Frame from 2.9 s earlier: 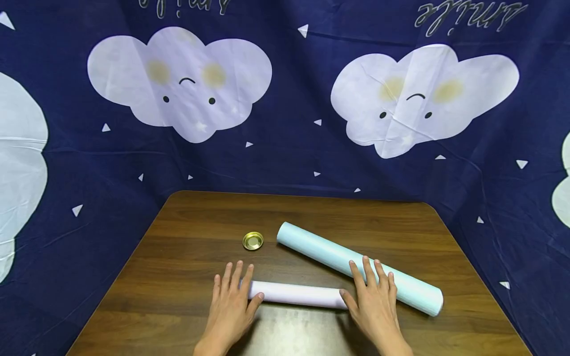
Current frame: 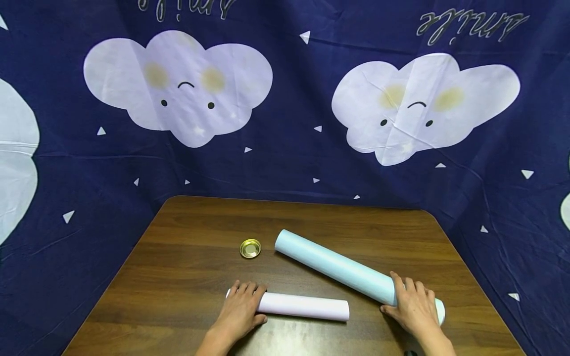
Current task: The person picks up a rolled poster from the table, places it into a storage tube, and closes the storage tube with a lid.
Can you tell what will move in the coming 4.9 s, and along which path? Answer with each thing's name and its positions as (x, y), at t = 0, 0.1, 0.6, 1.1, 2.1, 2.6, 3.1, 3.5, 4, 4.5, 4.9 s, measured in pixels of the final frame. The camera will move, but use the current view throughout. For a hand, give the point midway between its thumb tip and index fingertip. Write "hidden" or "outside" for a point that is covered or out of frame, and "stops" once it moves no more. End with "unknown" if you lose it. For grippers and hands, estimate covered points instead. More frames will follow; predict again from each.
white rolled poster: (288, 305) (288, 305) (288, 305) (288, 308) (288, 307) (281, 302) (272, 299) (267, 297) (258, 294) (250, 290) (242, 285)
light blue storage tube: (356, 276) (356, 276) (356, 276) (356, 276) (357, 277) (358, 276) (363, 277) (366, 274) (374, 275) (382, 275) (390, 277)
left hand: (266, 304) (266, 304) (266, 306) (266, 307) (264, 306) (259, 304) (250, 301) (244, 300) (237, 297) (228, 294) (220, 289)
right hand: (388, 292) (388, 292) (388, 293) (388, 293) (389, 294) (390, 293) (396, 293) (400, 291) (409, 291) (420, 291) (428, 294)

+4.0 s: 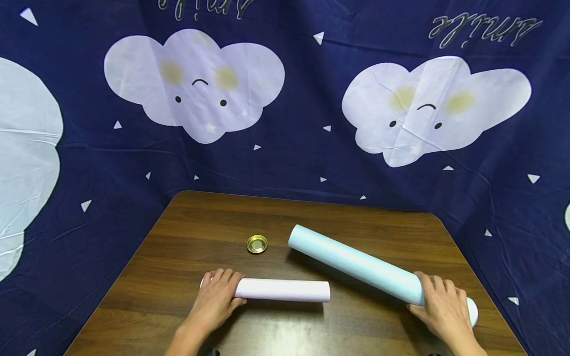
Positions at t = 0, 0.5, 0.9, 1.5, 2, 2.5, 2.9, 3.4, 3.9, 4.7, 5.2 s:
white rolled poster: (265, 289) (257, 284) (250, 279) (237, 273) (229, 267) (225, 265) (222, 263) (223, 264) (226, 264) (232, 265) (237, 264)
light blue storage tube: (379, 274) (388, 275) (396, 276) (404, 281) (412, 284) (412, 286) (410, 287) (407, 288) (403, 287) (398, 287) (392, 285)
left hand: (245, 291) (236, 287) (228, 281) (216, 276) (208, 272) (205, 270) (203, 269) (204, 268) (206, 267) (210, 267) (218, 266)
right hand: (415, 291) (426, 291) (434, 294) (444, 298) (455, 301) (456, 302) (455, 301) (452, 301) (447, 299) (441, 295) (437, 293)

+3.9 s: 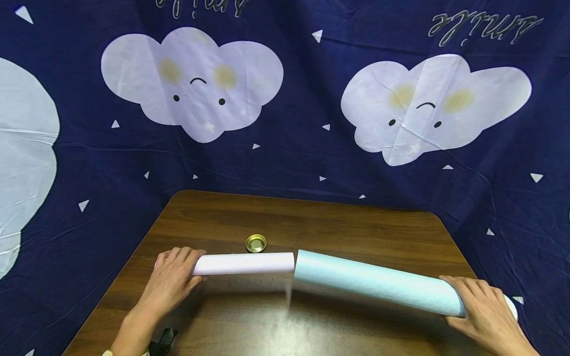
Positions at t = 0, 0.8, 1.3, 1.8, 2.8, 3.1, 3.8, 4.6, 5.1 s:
white rolled poster: (224, 264) (230, 264) (235, 264) (240, 263) (246, 265) (249, 264) (253, 265) stops
light blue storage tube: (402, 287) (397, 287) (391, 285) (387, 283) (376, 278) (374, 277) (368, 277) (364, 278) (362, 277)
left hand: (204, 267) (209, 267) (216, 265) (221, 265) (234, 266) (238, 265) (247, 266) (255, 270) (258, 270)
right hand: (447, 298) (441, 295) (436, 292) (431, 290) (420, 285) (417, 284) (412, 283) (408, 283) (406, 282)

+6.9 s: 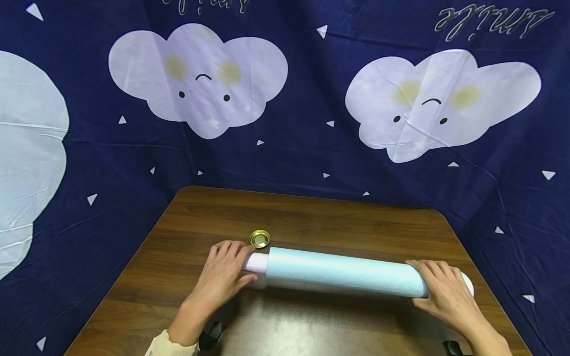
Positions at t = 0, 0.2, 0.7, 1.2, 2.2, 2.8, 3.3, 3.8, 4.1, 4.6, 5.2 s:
left hand: (255, 264) (247, 263) (226, 261) (222, 263) (226, 263) (227, 264) (231, 265) (238, 266) (244, 267) (255, 267) (265, 268)

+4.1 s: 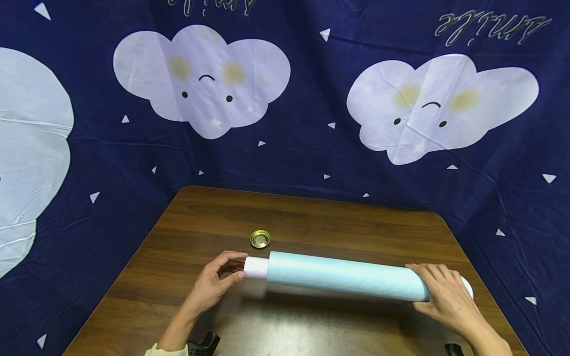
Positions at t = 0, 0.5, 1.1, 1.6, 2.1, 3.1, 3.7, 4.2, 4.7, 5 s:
light blue storage tube: (369, 278) (366, 278) (366, 279) (367, 279) (366, 279) (369, 279) (375, 280) (378, 281) stops
left hand: (246, 266) (257, 266) (266, 267) (267, 268) (267, 268) (260, 259) (258, 247) (258, 240) (261, 238) (264, 236)
right hand: (413, 285) (411, 285) (412, 285) (412, 285) (412, 285) (415, 286) (421, 288) (424, 289) stops

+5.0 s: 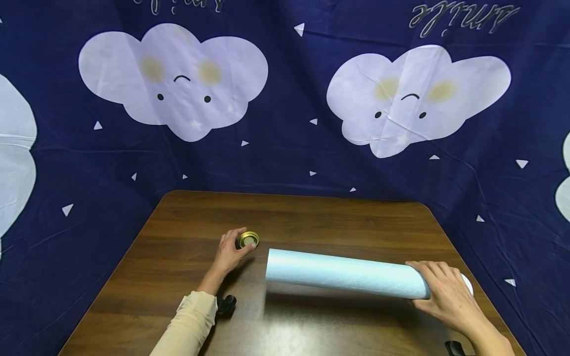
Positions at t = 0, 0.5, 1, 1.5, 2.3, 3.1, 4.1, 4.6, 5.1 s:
round gold metal lid: (248, 240) (248, 240) (249, 240) (249, 240) (250, 240) (245, 241) (237, 240) (228, 250) (233, 260)
left hand: (250, 237) (250, 237) (252, 238) (251, 240) (253, 241) (251, 239) (243, 238) (234, 248) (237, 258)

